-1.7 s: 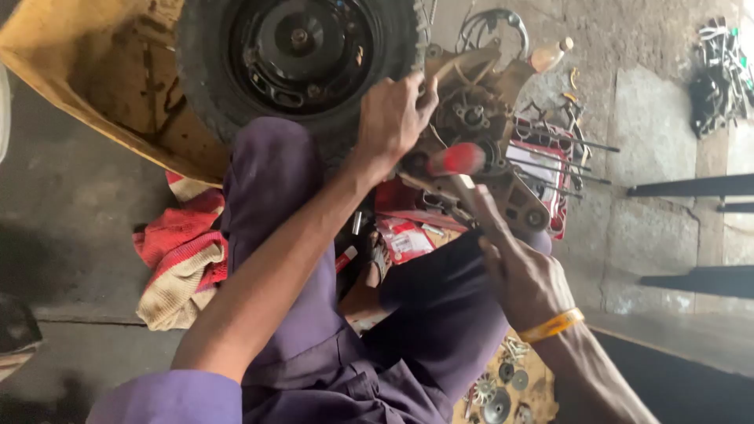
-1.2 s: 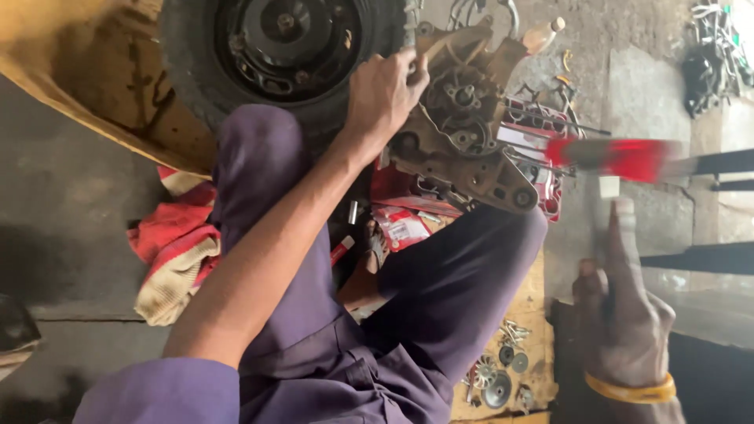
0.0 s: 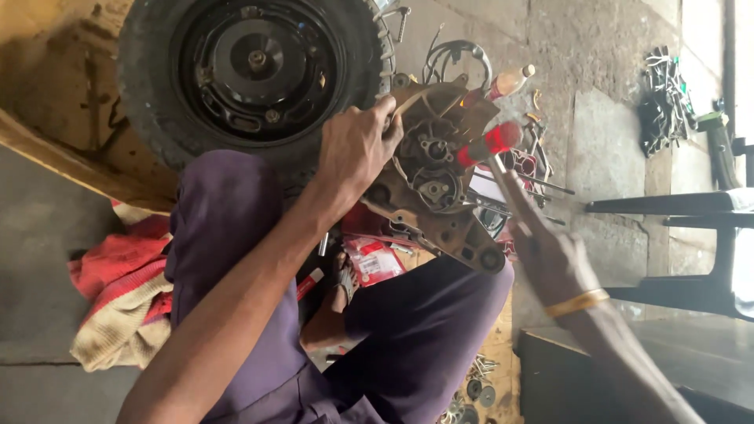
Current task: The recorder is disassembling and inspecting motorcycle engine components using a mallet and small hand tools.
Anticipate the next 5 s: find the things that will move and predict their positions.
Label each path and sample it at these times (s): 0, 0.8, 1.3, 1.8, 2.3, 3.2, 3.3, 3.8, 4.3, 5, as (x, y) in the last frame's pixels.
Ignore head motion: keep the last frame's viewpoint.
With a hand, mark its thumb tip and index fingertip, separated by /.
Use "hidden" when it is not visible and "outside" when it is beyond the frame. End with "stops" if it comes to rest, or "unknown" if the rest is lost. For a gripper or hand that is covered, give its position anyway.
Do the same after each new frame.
red-tipped mallet with metal handle: (502, 177) (524, 159) (532, 161) (527, 127) (465, 69) (444, 90) (453, 73) (533, 129) (541, 262) (519, 259)
left hand: (401, 114)/(390, 115) (396, 115)/(386, 118) (403, 115)/(392, 117) (405, 122)/(382, 120) (392, 123)/(371, 126) (391, 115)/(368, 120) (392, 118)/(370, 118) (399, 118)/(380, 113) (396, 123)/(378, 118) (399, 127)/(380, 126)
right hand: (512, 236)/(516, 181) (521, 226)/(520, 175) (529, 231)/(524, 177) (527, 171)/(523, 179) (477, 137)/(464, 126) (461, 116)/(469, 132) (465, 120)/(475, 137) (539, 152)/(533, 186) (559, 329)/(546, 309) (536, 305)/(544, 315)

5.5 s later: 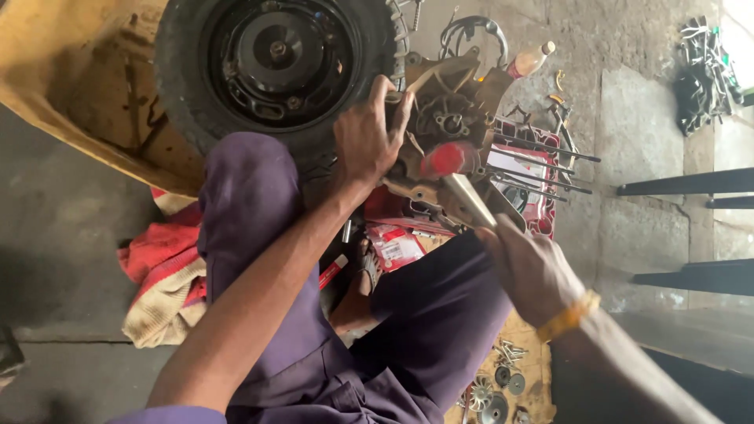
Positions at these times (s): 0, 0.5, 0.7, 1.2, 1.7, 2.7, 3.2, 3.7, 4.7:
red-tipped mallet with metal handle: (471, 203) (461, 194) (471, 179) (573, 150) (484, 39) (527, 17) (557, 24) (540, 82) (559, 211)
right hand: (486, 238)/(498, 246) (478, 225)/(486, 232) (488, 220)/(489, 222) (566, 211)/(562, 196) (500, 83)/(508, 97) (520, 69)/(527, 88) (544, 68)/(546, 90) (553, 120)/(550, 131) (549, 299)/(541, 270)

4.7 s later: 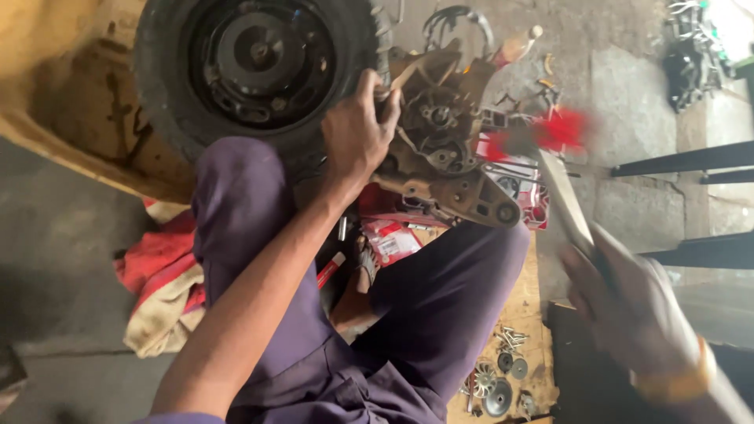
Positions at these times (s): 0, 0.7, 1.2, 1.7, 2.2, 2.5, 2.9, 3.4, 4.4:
red-tipped mallet with metal handle: (563, 198) (526, 228) (515, 203) (448, 154) (472, 61) (475, 20) (482, 29) (500, 41) (534, 290)
left hand: (398, 91)/(381, 89) (401, 89)/(384, 88) (386, 76)/(384, 82) (356, 77)/(375, 70) (365, 93)/(365, 95) (371, 95)/(367, 108) (372, 100)/(367, 108) (382, 108)/(374, 114) (398, 81)/(382, 68)
right hand: (556, 287)/(548, 258) (531, 270)/(550, 283) (532, 246)/(542, 240) (467, 196)/(473, 164) (492, 121)/(490, 113) (493, 51)/(503, 70) (500, 58)/(509, 74) (527, 82)/(530, 82) (522, 315)/(503, 313)

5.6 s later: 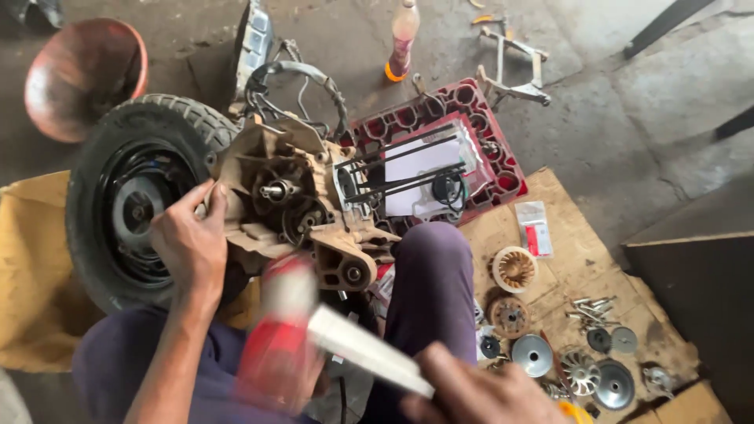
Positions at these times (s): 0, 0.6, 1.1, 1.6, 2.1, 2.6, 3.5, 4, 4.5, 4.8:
red-tipped mallet with metal handle: (359, 347) (298, 343) (302, 331) (327, 310) (379, 248) (332, 202) (373, 173) (459, 327) (363, 311) (351, 284)
left hand: (221, 187)/(207, 181) (223, 186)/(210, 181) (224, 192)/(211, 184) (225, 194)/(216, 189) (221, 197)/(215, 191) (222, 199)/(215, 196) (225, 194)/(219, 208) (226, 194)/(224, 208) (200, 195)/(212, 212) (160, 225)/(192, 208)
right hand: (421, 390)/(440, 365) (375, 375)/(388, 357) (384, 374)/(396, 337) (384, 367)/(402, 349) (413, 311)/(430, 306) (357, 234)/(375, 229) (402, 225)/(423, 233) (476, 383)/(487, 385) (393, 369)/(420, 383) (382, 347)/(401, 338)

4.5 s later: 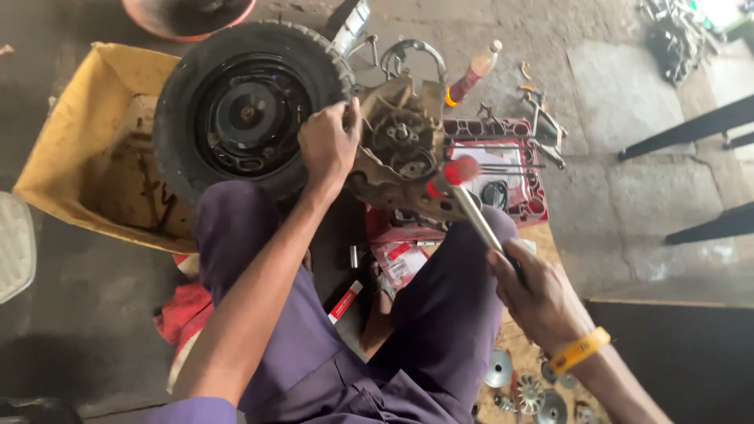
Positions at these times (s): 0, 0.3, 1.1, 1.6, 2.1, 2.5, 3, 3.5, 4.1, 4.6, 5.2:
red-tipped mallet with metal handle: (474, 214) (467, 194) (383, 183) (390, 71) (385, 76) (418, 54) (474, 61) (517, 113) (485, 145) (470, 138) (489, 187)
left hand: (355, 99)/(347, 119) (337, 102)/(348, 105) (307, 133)/(331, 132) (303, 131)/(325, 130) (303, 131)/(325, 130) (302, 128)/(325, 129) (306, 135)/(328, 141) (308, 131)/(319, 138) (352, 76)/(344, 49) (362, 96)/(353, 71) (454, 176)/(445, 151)
right hand: (491, 258)/(499, 280) (485, 241)/(494, 244) (400, 214)/(416, 218) (414, 89)/(426, 100) (417, 94)/(424, 94) (439, 93)/(450, 108) (483, 91)/(490, 114) (529, 148)/(526, 173) (498, 178)/(499, 196) (486, 163)/(491, 175) (505, 228)/(484, 266)

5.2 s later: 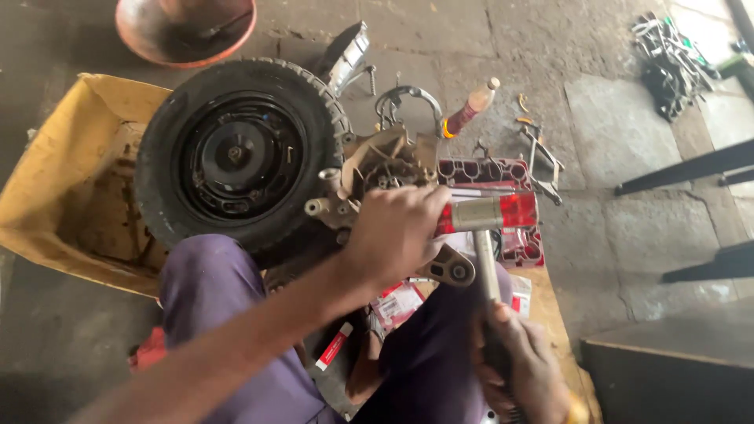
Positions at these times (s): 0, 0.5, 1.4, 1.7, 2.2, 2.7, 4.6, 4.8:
red-tipped mallet with metal handle: (485, 259) (420, 376) (520, 307) (480, 267) (363, 245) (397, 149) hidden hidden
left hand: (450, 250)/(440, 220) (398, 382)/(394, 364) (360, 135)/(344, 97) (345, 144)/(344, 129) (275, 143)/(313, 122) (306, 140)/(320, 125) (387, 207)/(388, 194) (378, 196)/(380, 189)
right hand: (502, 301)/(480, 339) (438, 415)/outside (527, 347)/(523, 336) (487, 314)/(482, 312) (382, 290)/(397, 290) (412, 176)/(428, 188) unknown

